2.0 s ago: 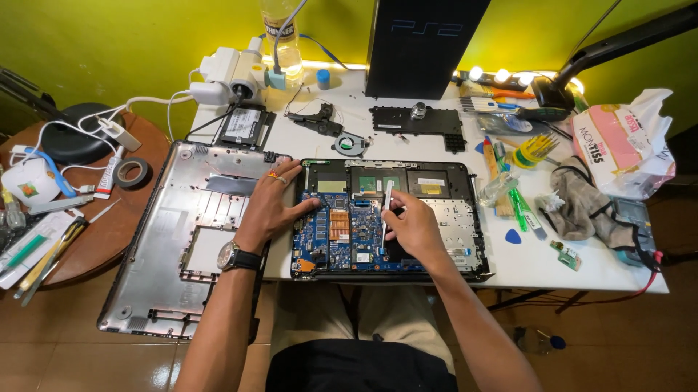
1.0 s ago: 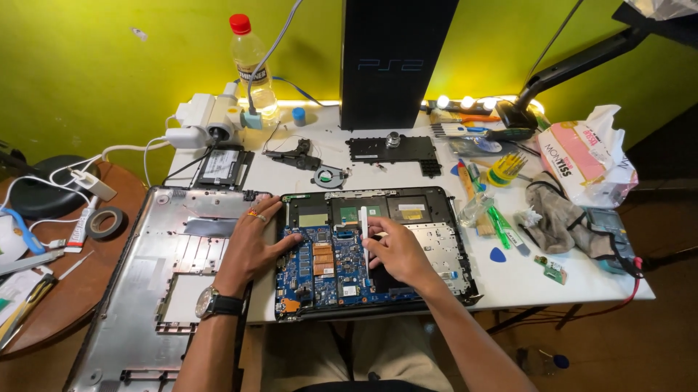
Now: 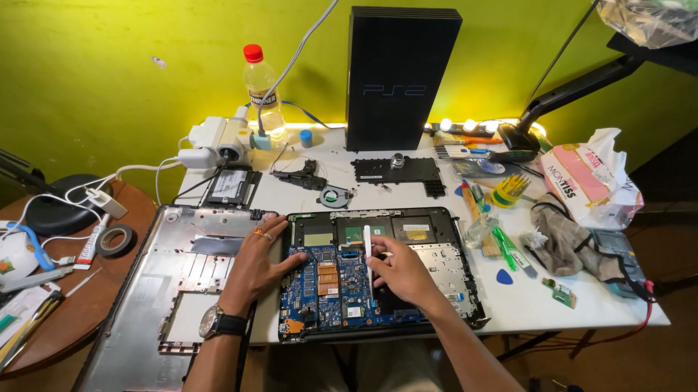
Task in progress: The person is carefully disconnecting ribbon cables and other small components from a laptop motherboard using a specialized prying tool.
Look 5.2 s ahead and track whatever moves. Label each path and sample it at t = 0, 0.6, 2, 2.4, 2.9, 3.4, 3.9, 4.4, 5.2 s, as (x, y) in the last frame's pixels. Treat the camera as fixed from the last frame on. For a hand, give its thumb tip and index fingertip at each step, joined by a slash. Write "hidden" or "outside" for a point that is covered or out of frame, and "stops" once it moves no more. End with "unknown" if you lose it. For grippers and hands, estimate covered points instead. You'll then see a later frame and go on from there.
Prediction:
silver metal tweezers (prying tool): (369, 258) (369, 256) (395, 263) (402, 264) (397, 265) (404, 284) (413, 326) (396, 336) (378, 334)
right hand: (370, 261)/(370, 241) (368, 258)/(369, 242) (389, 266)/(394, 253) (392, 271)/(395, 260) (386, 274)/(384, 257) (387, 289)/(390, 282) (396, 327)/(392, 309) (402, 356)/(398, 324) (376, 351)/(379, 318)

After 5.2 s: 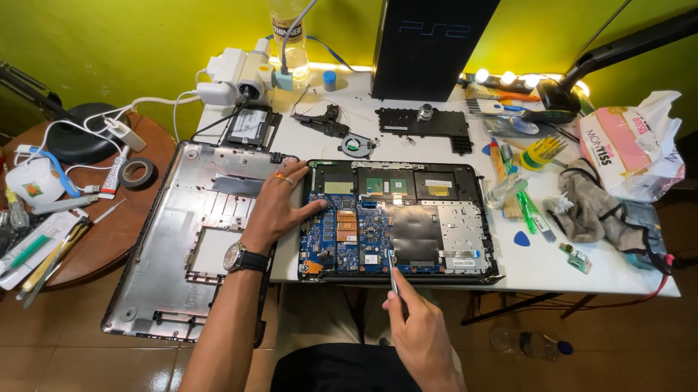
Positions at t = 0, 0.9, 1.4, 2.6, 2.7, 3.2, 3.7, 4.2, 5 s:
silver metal tweezers (prying tool): (394, 281) (395, 281) (406, 283) (409, 278) (410, 278) (411, 278) (402, 282) stops
right hand: (392, 296)/(396, 267) (392, 295)/(394, 265) (405, 290)/(400, 263) (412, 287)/(404, 264) (412, 287)/(403, 264) (412, 285)/(404, 262) (403, 293)/(399, 271) stops

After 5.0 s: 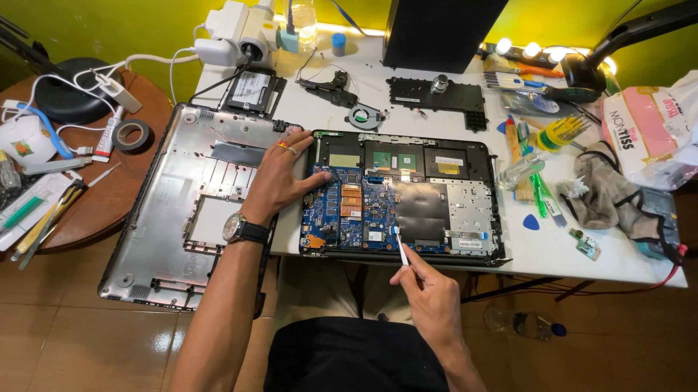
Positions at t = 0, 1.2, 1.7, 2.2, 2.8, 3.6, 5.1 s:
silver metal tweezers (prying tool): (404, 257) (399, 260) (418, 248) (410, 240) (412, 236) (404, 215) (414, 173)
right hand: (406, 271)/(405, 245) (398, 270)/(402, 245) (423, 264)/(418, 248) (405, 249)/(398, 229) (409, 254)/(397, 234) (397, 222)/(410, 234) (425, 183)/(418, 166)

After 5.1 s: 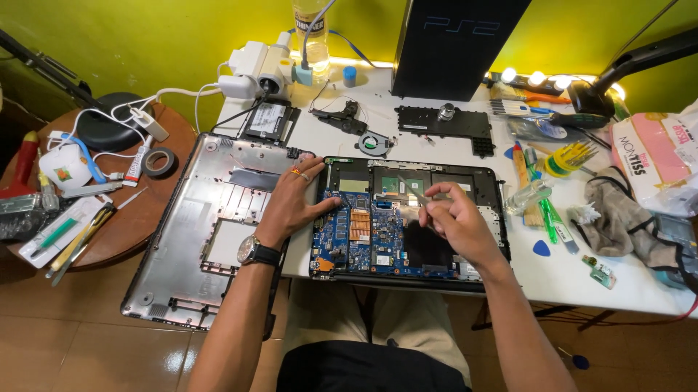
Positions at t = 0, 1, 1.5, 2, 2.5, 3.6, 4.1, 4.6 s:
left hand: (341, 201)/(324, 165) (380, 209)/(380, 199) (378, 207)/(379, 203) (376, 204)/(378, 202) (376, 204)/(377, 203) (376, 209)/(377, 202) (378, 205)/(376, 202) (379, 199)/(377, 199)
right hand: (431, 209)/(424, 192) (430, 200)/(422, 195) (428, 200)/(421, 199) (426, 203)/(421, 199) (416, 202)/(418, 202) stops

